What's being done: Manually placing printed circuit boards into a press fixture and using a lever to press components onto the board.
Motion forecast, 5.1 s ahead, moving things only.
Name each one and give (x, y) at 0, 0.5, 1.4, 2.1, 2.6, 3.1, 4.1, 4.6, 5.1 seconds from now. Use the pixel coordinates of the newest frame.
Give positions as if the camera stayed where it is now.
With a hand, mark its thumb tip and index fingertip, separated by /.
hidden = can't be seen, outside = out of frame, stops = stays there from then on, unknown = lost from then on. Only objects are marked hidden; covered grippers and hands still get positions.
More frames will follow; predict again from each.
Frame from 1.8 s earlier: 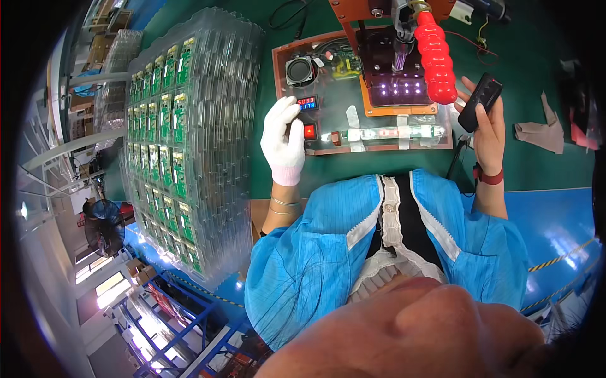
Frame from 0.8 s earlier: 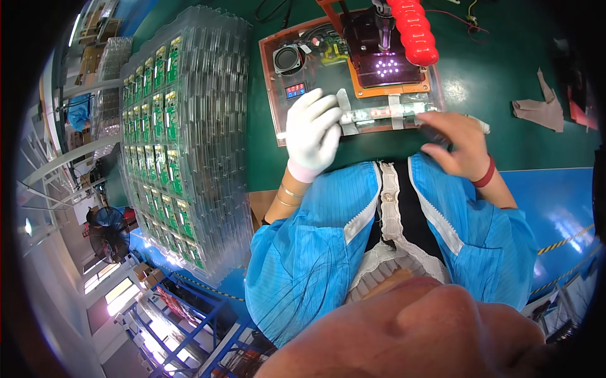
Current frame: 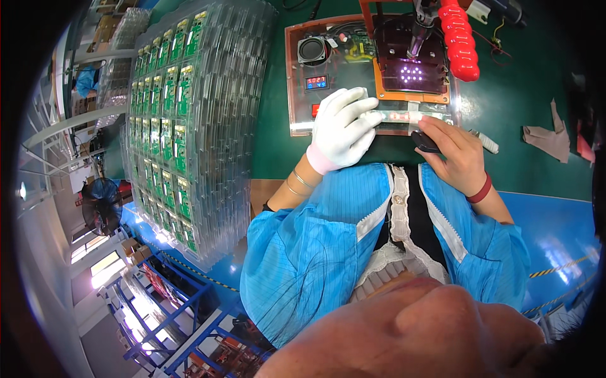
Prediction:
black remote control: (425, 143) (437, 145) (417, 147) (417, 145) (417, 144) (417, 144) (417, 141) (431, 135) (448, 117)
left hand: (371, 127)/(379, 117) (372, 128)/(379, 116) (362, 129)/(369, 118) stops
right hand: (423, 147)/(422, 123) (431, 147)/(431, 125) (428, 158)/(423, 122) (423, 155)/(423, 124) (423, 153)/(424, 122) (424, 152)/(424, 120) (423, 150)/(425, 118) (425, 148)/(432, 112) (468, 101)/(431, 86)

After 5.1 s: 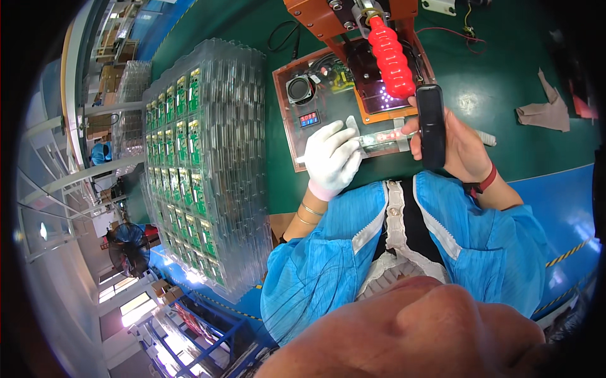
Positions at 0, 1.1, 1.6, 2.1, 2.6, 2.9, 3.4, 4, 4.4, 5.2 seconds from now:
black remote control: (431, 127) (441, 132) (428, 130) (429, 131) (429, 132) (436, 136) (446, 128) (455, 119) (452, 119) (506, 80)
right hand: (446, 105)/(409, 100) (445, 101)/(430, 129) (434, 107)/(411, 113) unknown

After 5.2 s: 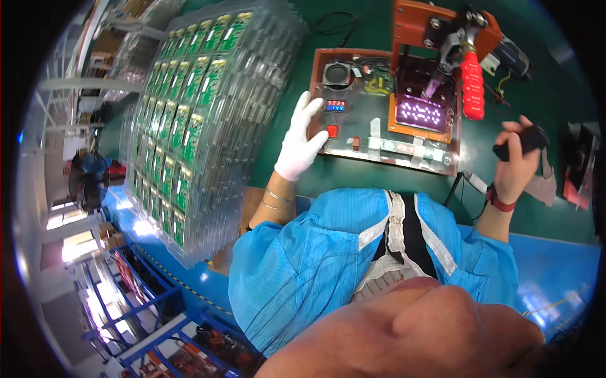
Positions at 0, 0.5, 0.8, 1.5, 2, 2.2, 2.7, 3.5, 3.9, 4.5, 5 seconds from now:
black remote control: (521, 144) (516, 54) outside hidden hidden hidden hidden hidden hidden hidden hidden
red-handled press lever: (472, 85) (507, 0) outside outside outside outside outside outside hidden hidden hidden
green circuit board: (421, 114) (421, 114) (426, 123) (420, 113) (237, 144) (134, 144) (137, 145) hidden hidden hidden hidden
green circuit board: hidden hidden hidden hidden hidden hidden hidden (144, 132) (154, 56) (402, 116) (425, 122)
left hand: (322, 133)/(317, 103) (319, 122)/(309, 98) (401, 138)/(405, 114) (399, 120)/(416, 111) (207, 163)/(222, 142) (123, 160)/(122, 149) (137, 150)/(140, 144) (142, 141)/(137, 139) (148, 85)/(148, 65) (382, 121)/(393, 113) (411, 140)/(421, 118)

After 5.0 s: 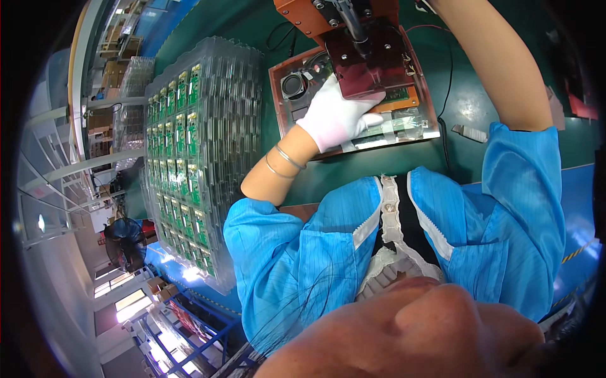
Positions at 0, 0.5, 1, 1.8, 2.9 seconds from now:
black remote control: hidden hidden hidden (476, 84) (466, 95)
red-handled press lever: hidden hidden outside (406, 59) (406, 59)
left hand: (379, 118)/(381, 92) (388, 128)/(380, 97) (316, 140)/(315, 116) (305, 130)/(297, 104) (299, 134)/(293, 115)
right hand: outside outside outside (454, 97)/(452, 69) (448, 101)/(450, 83)

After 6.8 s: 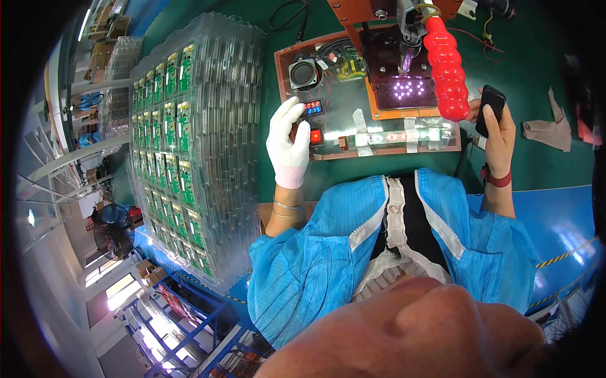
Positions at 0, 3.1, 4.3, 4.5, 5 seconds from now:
black remote control: (490, 111) hidden (420, 161) (423, 162) (429, 164)

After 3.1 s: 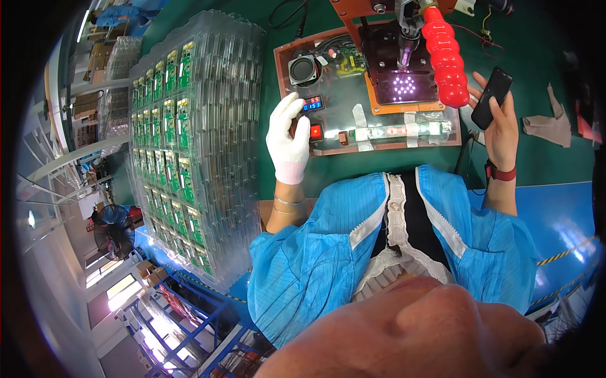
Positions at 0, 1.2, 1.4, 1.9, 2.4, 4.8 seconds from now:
black remote control: hidden (421, 156) (424, 158) (430, 159) (441, 150) (441, 151)

